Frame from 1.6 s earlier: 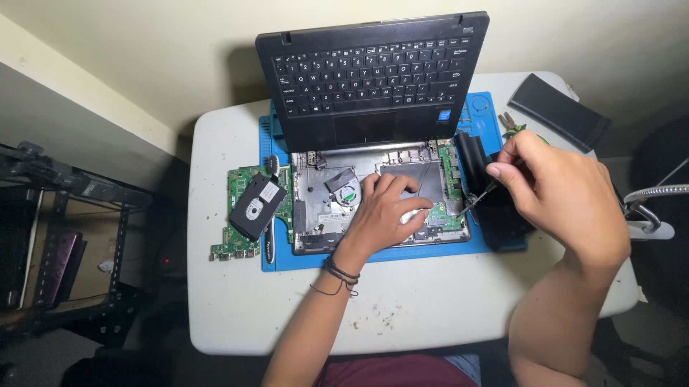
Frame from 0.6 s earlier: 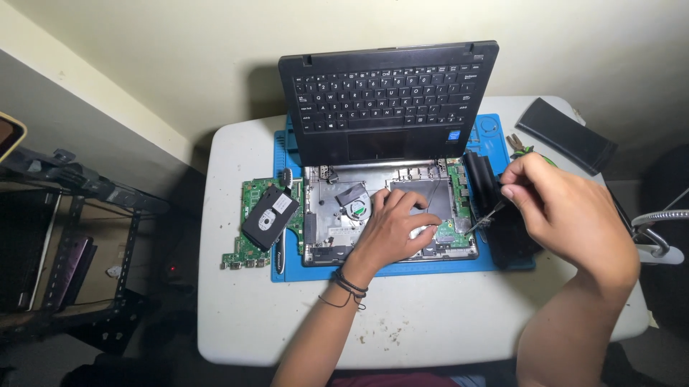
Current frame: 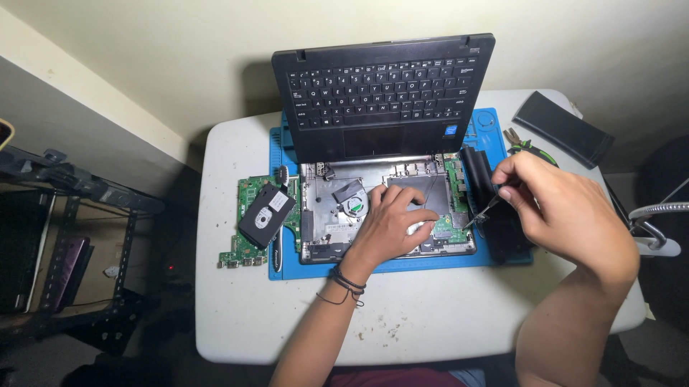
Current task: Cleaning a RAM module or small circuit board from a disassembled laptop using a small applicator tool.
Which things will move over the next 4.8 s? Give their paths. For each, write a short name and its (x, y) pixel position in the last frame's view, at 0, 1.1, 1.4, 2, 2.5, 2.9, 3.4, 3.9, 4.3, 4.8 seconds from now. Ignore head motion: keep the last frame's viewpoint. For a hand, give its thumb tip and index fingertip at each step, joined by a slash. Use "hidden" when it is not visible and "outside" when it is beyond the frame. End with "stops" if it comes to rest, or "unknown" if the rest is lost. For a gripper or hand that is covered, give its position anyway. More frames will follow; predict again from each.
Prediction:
blue-handled precision screwdriver: (490, 204) (491, 206) (491, 206) (495, 203) (498, 204) (498, 200) (489, 154) (442, 167) (438, 166) (383, 179)
left hand: (432, 222)/(436, 221) (432, 222)/(436, 221) (432, 222)/(436, 221) (433, 222)/(436, 222) (433, 221)/(438, 222) (430, 221)/(436, 214) (402, 195)/(412, 183) (396, 187)/(402, 171) (397, 190)/(396, 167) (407, 213)/(413, 204)
right hand: (510, 194)/(507, 187) (508, 192)/(513, 187) (508, 191)/(512, 187) (503, 185)/(520, 184) (515, 188)/(518, 184) (526, 186)/(526, 182) (507, 136)/(521, 135) (457, 154)/(470, 153) (454, 153)/(467, 152) (399, 171)/(409, 168)

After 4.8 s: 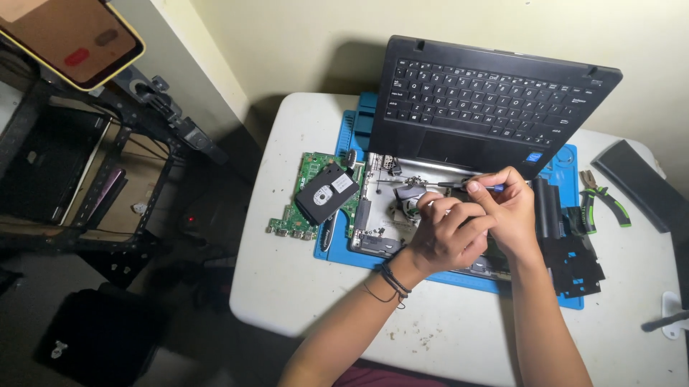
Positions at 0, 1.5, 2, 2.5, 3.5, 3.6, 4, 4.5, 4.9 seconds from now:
blue-handled precision screwdriver: (461, 187) (478, 188) (478, 188) (478, 188) hidden hidden hidden hidden hidden
small green circuit board assembly: (521, 244) (521, 244) (512, 245) (513, 232) (478, 174) (477, 174) (467, 170) (460, 174) (462, 174)
flat ribbon cable with blue tab: (484, 245) (484, 245) (484, 245) (471, 225) (461, 200) (462, 200) (455, 193) hidden hidden
left hand: (481, 226)/(494, 220) (500, 260)/(497, 235) (502, 267)/(497, 239) (493, 237)/(493, 222) (462, 192)/(463, 182) (463, 190)/(463, 182) (454, 188)/(454, 184) (456, 191)/(451, 190) (458, 194)/(454, 192)
right hand: (473, 183)/(484, 183) (518, 233)/(523, 244) (512, 232)/(523, 242) (526, 255)/(514, 222) (475, 190)/(491, 154) (472, 190)/(486, 155) (466, 185)/(478, 173) (465, 196)/(473, 190) (470, 197)/(475, 193)

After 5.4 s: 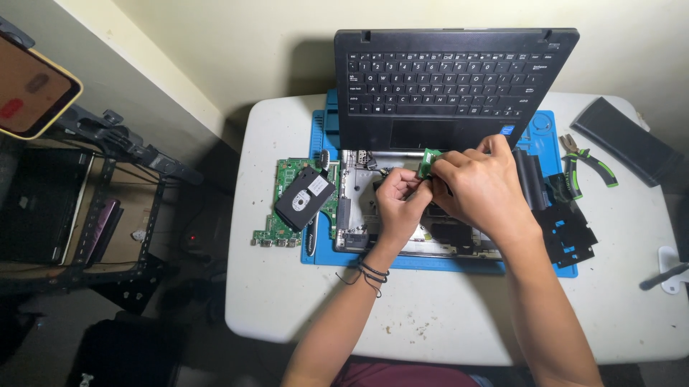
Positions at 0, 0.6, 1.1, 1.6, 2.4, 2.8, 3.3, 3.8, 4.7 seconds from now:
small green circuit board assembly: (428, 162) (438, 161) (454, 152) (444, 162) (447, 164) (461, 144) (486, 175) (485, 187) (450, 183)
flat ribbon cable with blue tab: hidden (426, 183) (429, 178) (425, 174) (420, 172) (414, 176) (412, 179) (406, 183) (399, 185)
left hand: (430, 182)/(425, 180) (429, 178)/(426, 177) (429, 175)/(426, 172) (422, 171)/(419, 166) (417, 169)/(415, 162) (410, 170)/(410, 159) (408, 170)/(408, 163) (399, 168)/(395, 166) (390, 165)/(388, 164)
right hand: (442, 182)/(443, 180) (460, 158)/(455, 152) (477, 151)/(475, 145) (465, 164)/(461, 156) (468, 166)/(465, 155) (486, 156)/(484, 144) (500, 167)/(500, 159) (489, 181)/(494, 171) (474, 185)/(456, 174)

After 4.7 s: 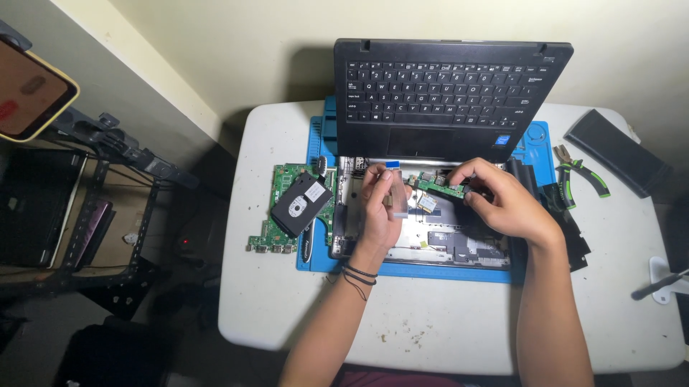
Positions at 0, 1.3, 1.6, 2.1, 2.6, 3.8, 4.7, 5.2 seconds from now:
small green circuit board assembly: (447, 190) (435, 211) (432, 212) (428, 218) (423, 224) stops
flat ribbon cable with blue tab: (396, 191) (389, 193) (395, 195) (427, 209) (384, 186) (384, 190) (387, 192) (379, 189)
left hand: (388, 172)/(385, 171) (387, 175)/(387, 162) (396, 179)/(394, 167) (433, 200)/(442, 190) (383, 174)/(388, 168) (375, 174)/(382, 167) (381, 175)/(385, 168) (367, 175)/(371, 169)
right hand: (470, 193)/(453, 182) (453, 212)/(438, 202) (451, 213)/(440, 204) (447, 203)/(449, 202) (439, 186)/(438, 174) (442, 189)/(444, 180) (456, 175)/(457, 172) (454, 177)/(454, 174)

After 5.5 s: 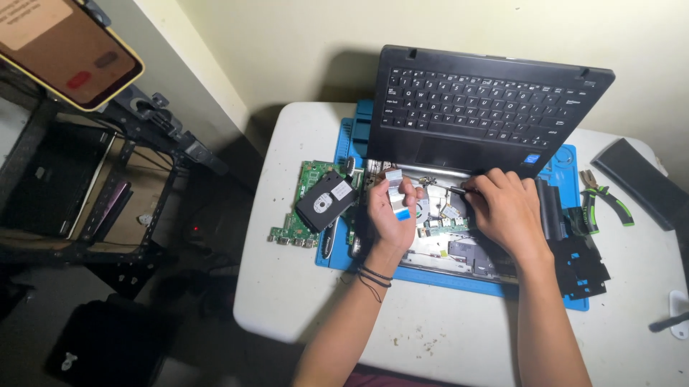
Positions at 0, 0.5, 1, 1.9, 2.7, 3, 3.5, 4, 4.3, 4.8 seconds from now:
flat ribbon cable with blue tab: (397, 195) (392, 206) (379, 206) (386, 205) (410, 208) stops
black and white toothbrush: (333, 221) (333, 221) (333, 221) (345, 215) (399, 187) (432, 177) (464, 165) (456, 196) (453, 194) (449, 200)
left hand: (386, 181)/(390, 176) (381, 193)/(386, 183) (348, 192)/(373, 190) (350, 195)/(378, 192) (399, 185)/(420, 200) (401, 185)/(423, 195) (399, 184)/(431, 191) (407, 187)/(421, 191) (402, 189)/(407, 192) (403, 190)/(408, 194)
right hand: (470, 195)/(470, 190) (392, 179)/(384, 174) (360, 178)/(344, 170) (388, 174)/(371, 177) (433, 149)/(425, 155) (478, 147)/(471, 152) (456, 170)/(440, 166) (461, 203)/(457, 192) (462, 199)/(462, 193) (456, 203)/(458, 201)

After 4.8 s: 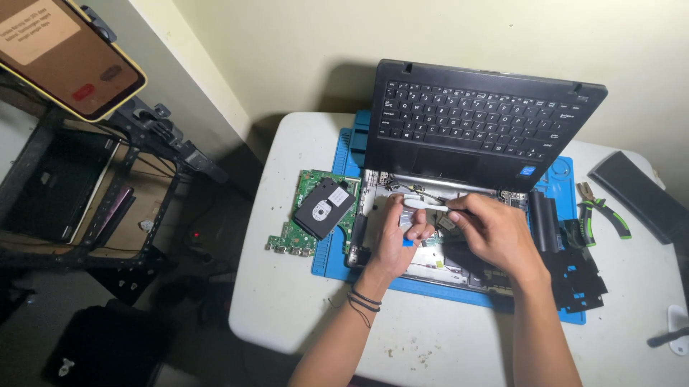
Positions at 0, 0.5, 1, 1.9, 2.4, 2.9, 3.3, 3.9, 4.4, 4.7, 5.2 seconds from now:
flat ribbon cable with blue tab: (407, 220) (402, 207) (432, 208) (433, 208) (418, 195) (420, 197) (414, 195) (431, 209) (426, 221) (425, 220) (419, 217)
black and white toothbrush: (444, 209) (423, 220) (459, 216) (467, 213) (452, 216) (447, 216) (463, 206) (452, 229) (458, 207) (456, 204) (451, 202)
left hand: (399, 198)/(404, 202) (381, 193)/(394, 181) (391, 198)/(409, 206) (435, 204)/(438, 212) (409, 197)/(415, 194) (409, 198)/(415, 195) (405, 199)/(408, 190) (395, 198)/(427, 194) (424, 205)/(423, 200) (424, 208)/(423, 199) (417, 205)/(418, 198)
right hand: (450, 213)/(452, 210) (414, 230)/(422, 224) (462, 204)/(452, 201) (442, 205)/(442, 202) (457, 218)/(458, 215) (448, 217)/(447, 214) (445, 213)/(449, 203) (454, 205)/(451, 204) (458, 210)/(462, 197) (464, 205)/(467, 208) (460, 202)/(463, 204)

